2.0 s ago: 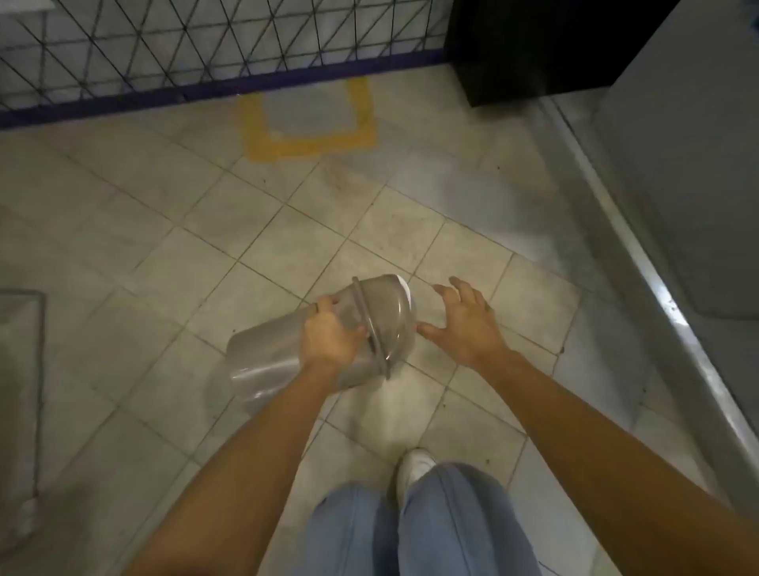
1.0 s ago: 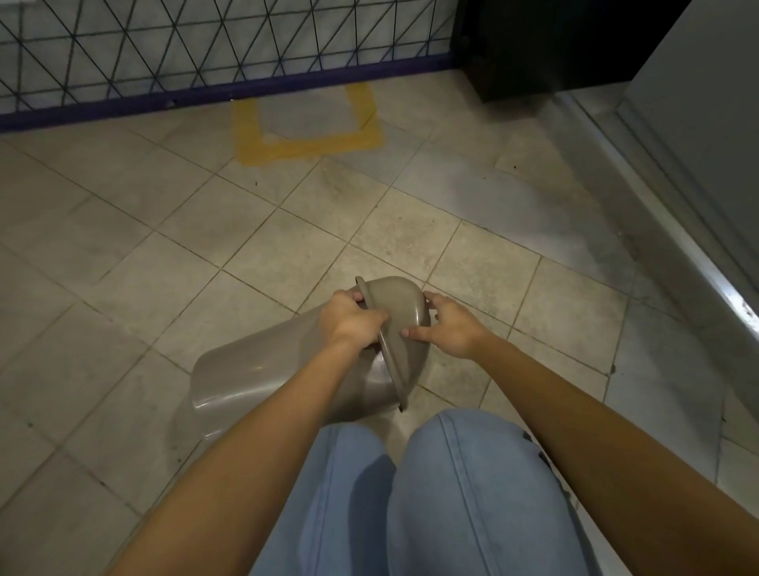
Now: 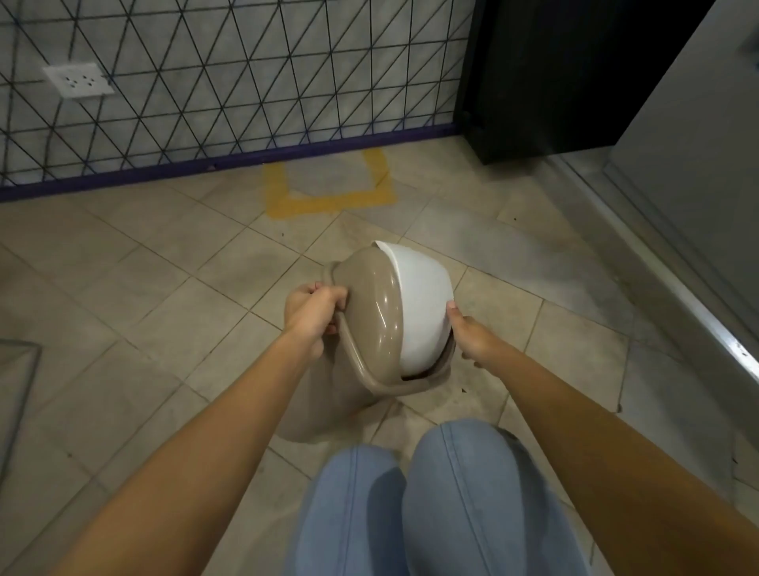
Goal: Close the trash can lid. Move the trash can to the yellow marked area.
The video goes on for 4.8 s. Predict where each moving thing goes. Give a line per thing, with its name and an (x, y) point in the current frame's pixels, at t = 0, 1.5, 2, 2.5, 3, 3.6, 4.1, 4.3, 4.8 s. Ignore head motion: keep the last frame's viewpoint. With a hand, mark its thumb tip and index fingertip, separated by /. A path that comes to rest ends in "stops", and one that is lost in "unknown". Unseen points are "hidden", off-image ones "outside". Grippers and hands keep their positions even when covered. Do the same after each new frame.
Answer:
beige trash can with white swing lid: (370, 333) (385, 331) (386, 331) (383, 329) (376, 303) (369, 265) (360, 237) (359, 233) (351, 219)
left hand: (342, 306)/(332, 297) (313, 336)/(322, 312) (329, 369)/(301, 308) (364, 402)/(313, 312) (353, 366)/(314, 298) (345, 315)/(308, 267) (348, 278)/(306, 243) (348, 274)/(309, 238) (338, 260)/(297, 224)
right hand: (448, 298)/(453, 319) (439, 357)/(458, 320) (438, 379)/(449, 300) (434, 382)/(443, 289) (422, 351)/(430, 267) (408, 306)/(421, 236) (401, 268)/(407, 219) (400, 265)/(406, 223) (391, 251)/(397, 211)

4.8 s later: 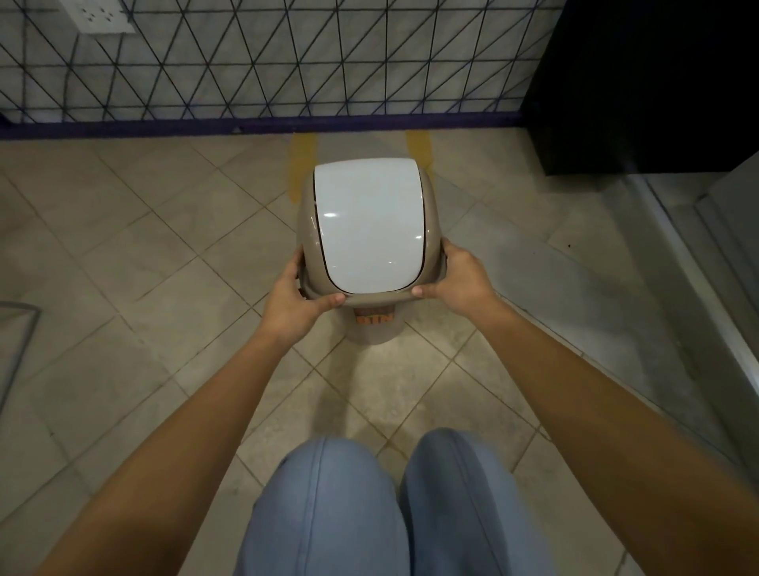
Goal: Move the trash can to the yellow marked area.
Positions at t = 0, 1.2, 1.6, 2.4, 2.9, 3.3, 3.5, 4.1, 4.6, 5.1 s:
beige trash can with white swing lid: (370, 246) (371, 178) (374, 163) (363, 132) (362, 128) (366, 112) (366, 109) (365, 91) (364, 81) (363, 72)
left hand: (345, 297)/(305, 242) (345, 221)/(306, 185) (349, 206)/(312, 163) (342, 170)/(304, 134) (337, 163)/(315, 140) (342, 145)/(321, 123) (343, 140)/(318, 117) (350, 122)/(321, 88) (351, 112)/(320, 79) (345, 99)/(316, 71)
right hand: (410, 295)/(428, 242) (404, 220)/(430, 175) (402, 207)/(428, 157) (392, 167)/(411, 127) (384, 169)/(416, 131) (387, 151)/(422, 116) (388, 147)/(422, 113) (384, 128)/(406, 74) (383, 116)/(411, 60) (385, 101)/(407, 63)

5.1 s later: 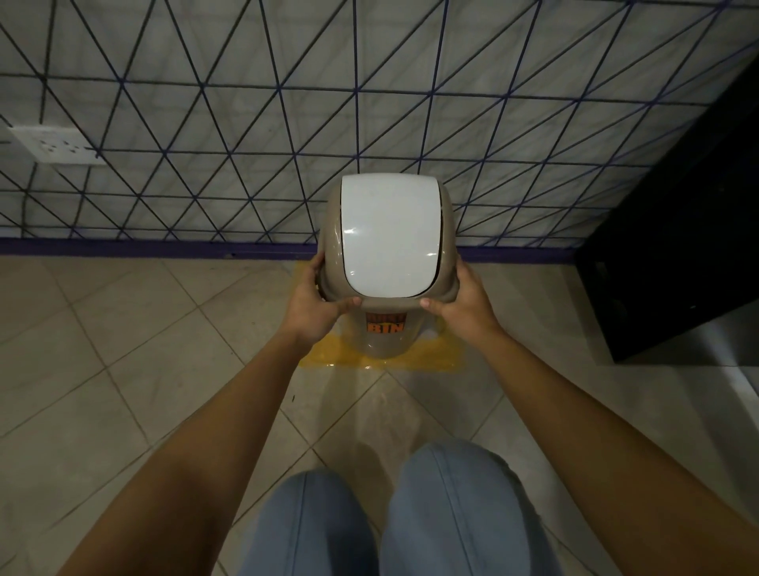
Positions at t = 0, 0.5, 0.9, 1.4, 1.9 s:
beige trash can with white swing lid: (388, 260) (385, 240) (387, 229) stops
left hand: (361, 302)/(324, 252) (352, 274)/(318, 237) (354, 261)/(321, 227) stops
right hand: (416, 301)/(448, 247) (412, 278)/(442, 236) (412, 263)/(442, 228) stops

